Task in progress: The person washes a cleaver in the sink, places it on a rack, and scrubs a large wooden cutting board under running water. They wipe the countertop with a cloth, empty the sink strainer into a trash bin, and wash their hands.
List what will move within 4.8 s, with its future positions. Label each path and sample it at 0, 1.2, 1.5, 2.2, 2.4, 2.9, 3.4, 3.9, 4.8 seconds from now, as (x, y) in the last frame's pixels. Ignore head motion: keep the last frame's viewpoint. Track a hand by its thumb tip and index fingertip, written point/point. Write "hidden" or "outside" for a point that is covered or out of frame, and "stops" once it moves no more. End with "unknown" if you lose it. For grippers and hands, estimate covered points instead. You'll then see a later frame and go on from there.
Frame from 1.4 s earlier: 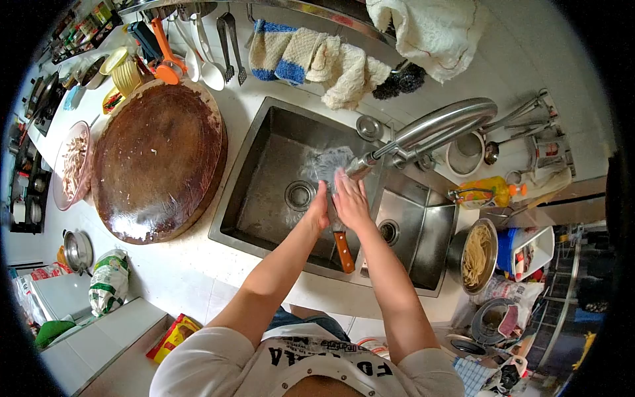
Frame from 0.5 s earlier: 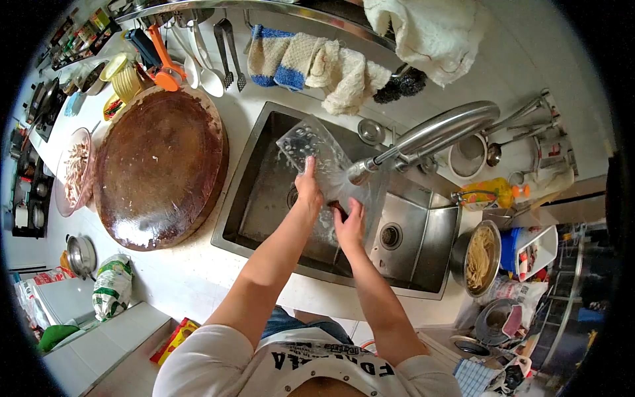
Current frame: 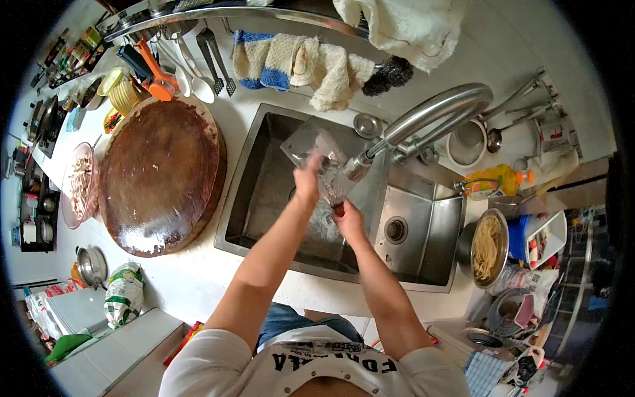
cleaver with wooden handle: (321, 164) (311, 152) (333, 181) (334, 191) (334, 182) (326, 184) (313, 172) (296, 168) (286, 171)
left hand: (317, 155)/(321, 157) (334, 179)/(330, 178) (315, 158)/(304, 158) (336, 168)/(328, 145) (364, 210)/(371, 187) (361, 210)/(360, 187) (294, 158)/(299, 159) (280, 168)/(285, 165) (265, 171)/(271, 168)
right hand: (335, 210)/(341, 205) (330, 209)/(336, 198) (351, 231)/(363, 228) (360, 242)/(370, 237) (357, 238)/(367, 231) (352, 239)/(362, 233) (343, 217)/(355, 218) (349, 164)/(356, 171) (363, 166)/(354, 159)

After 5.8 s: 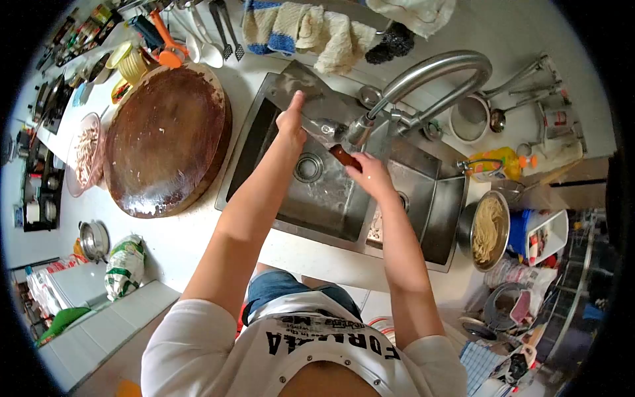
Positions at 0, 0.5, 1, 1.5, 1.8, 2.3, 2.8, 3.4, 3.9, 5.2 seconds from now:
cleaver with wooden handle: (316, 112) (341, 138) (341, 162) (346, 166) (338, 161) (339, 172) (338, 154) (340, 167) (334, 155) (333, 124)
left hand: (302, 93)/(304, 103) (354, 143)/(343, 144) (359, 149)/(345, 130) (327, 116)/(323, 108) (358, 142)/(353, 125) (357, 158)/(355, 135) (356, 178)/(361, 152) (353, 138)/(352, 116) (357, 184)/(364, 161) (338, 124)/(335, 127)
right hand: (349, 170)/(353, 154) (358, 186)/(365, 181) (356, 209)/(366, 204) (358, 209)/(356, 206) (357, 209)/(349, 201) (357, 223)/(350, 220) (348, 209)/(348, 211) (350, 220)/(348, 218) (347, 215)/(346, 213) (340, 171)/(345, 172)

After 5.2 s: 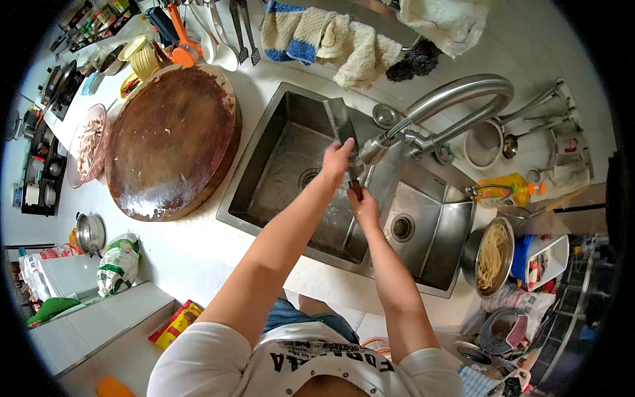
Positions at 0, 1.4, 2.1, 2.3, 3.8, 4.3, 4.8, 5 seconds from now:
cleaver with wooden handle: (345, 141) (365, 174) (356, 179) (389, 148) outside outside outside hidden
large round wooden cutting board: (174, 142) (174, 142) (174, 142) (174, 142) (174, 142) (174, 142) (187, 141) (201, 145)
left hand: (352, 141)/(347, 145) (352, 157)/(345, 164) (292, 177)/(285, 172) (274, 188)/(273, 180) (268, 224)/(273, 218) (270, 210)/(275, 202) (120, 106)/(118, 108) (128, 99)/(130, 107)
right hand: (349, 191)/(354, 192) (389, 227)/(400, 222) (407, 237)/(418, 223) (471, 223)/(488, 201) unknown

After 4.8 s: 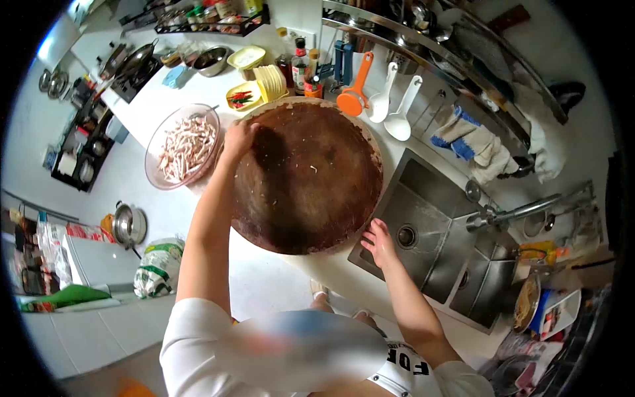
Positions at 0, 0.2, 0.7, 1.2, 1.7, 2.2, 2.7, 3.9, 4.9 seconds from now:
large round wooden cutting board: (305, 176) (303, 179) (312, 191) (371, 225) (387, 228) (417, 239) (419, 239) stops
left hand: (256, 123)/(247, 122) (247, 113)/(240, 120) (272, 133)/(239, 136) (303, 225)/(291, 241) (357, 222)/(358, 214) (434, 236)/(394, 225) (439, 233)/(402, 224) (442, 237)/(404, 230) (434, 238)/(399, 228)
right hand: (373, 221)/(373, 219) (363, 239)/(362, 237) (393, 244)/(391, 239) (456, 247)/(456, 243) (464, 233)/(466, 224) (457, 229)/(461, 219) (479, 210)/(472, 201) (466, 219)/(465, 215) (467, 236)/(466, 233)

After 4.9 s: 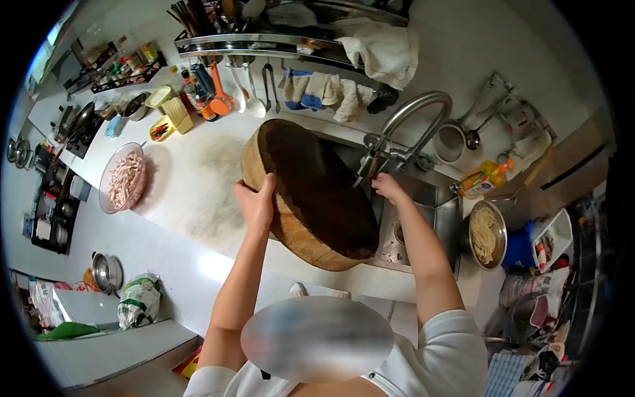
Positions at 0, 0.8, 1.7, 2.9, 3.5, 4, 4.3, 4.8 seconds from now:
large round wooden cutting board: (312, 195) (327, 193) (321, 195) (320, 193) (322, 192) (314, 180) stops
right hand: (368, 181)/(370, 180) (509, 159)/(506, 162) (319, 200)/(315, 180) (344, 200)/(345, 184) (315, 205)/(312, 181) (274, 153)/(272, 134) (327, 170)/(334, 162) (376, 97)/(397, 89)

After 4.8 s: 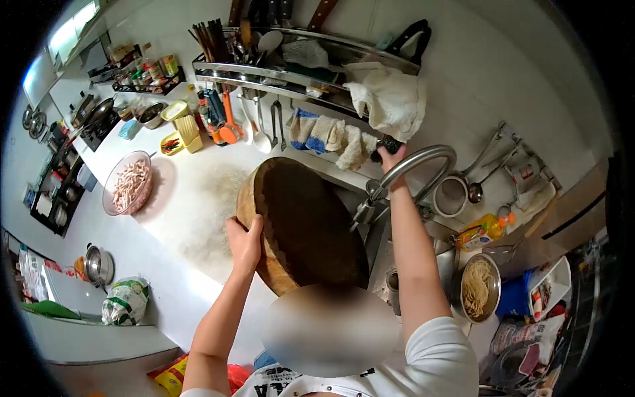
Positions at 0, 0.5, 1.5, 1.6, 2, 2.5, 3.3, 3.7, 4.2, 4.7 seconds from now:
large round wooden cutting board: (305, 226) (302, 232) (299, 235) (301, 234) (308, 235) (310, 237) (307, 234) (303, 236) (303, 227) (305, 213)
grey scrubbing cloth: (389, 145) (413, 176) (337, 229) (348, 227) (345, 223) (353, 230) (315, 206) (286, 190) (277, 174) (288, 162)
left hand: (258, 215)/(241, 217) (257, 215)/(241, 218) (258, 215)/(242, 218) (258, 215)/(242, 216) (257, 213)/(242, 216) (255, 214)/(243, 217) (266, 209)/(246, 213) (265, 210)/(248, 215) (263, 211)/(247, 194) (264, 211)/(250, 192)
right hand: (381, 145)/(403, 138) (416, 170)/(418, 166) (359, 216)/(350, 216) (360, 218)/(351, 215) (363, 214)/(363, 208) (350, 229)/(348, 226) (312, 210)/(308, 202) (287, 186)/(280, 174) (277, 171)/(271, 161) (289, 160)/(289, 158)

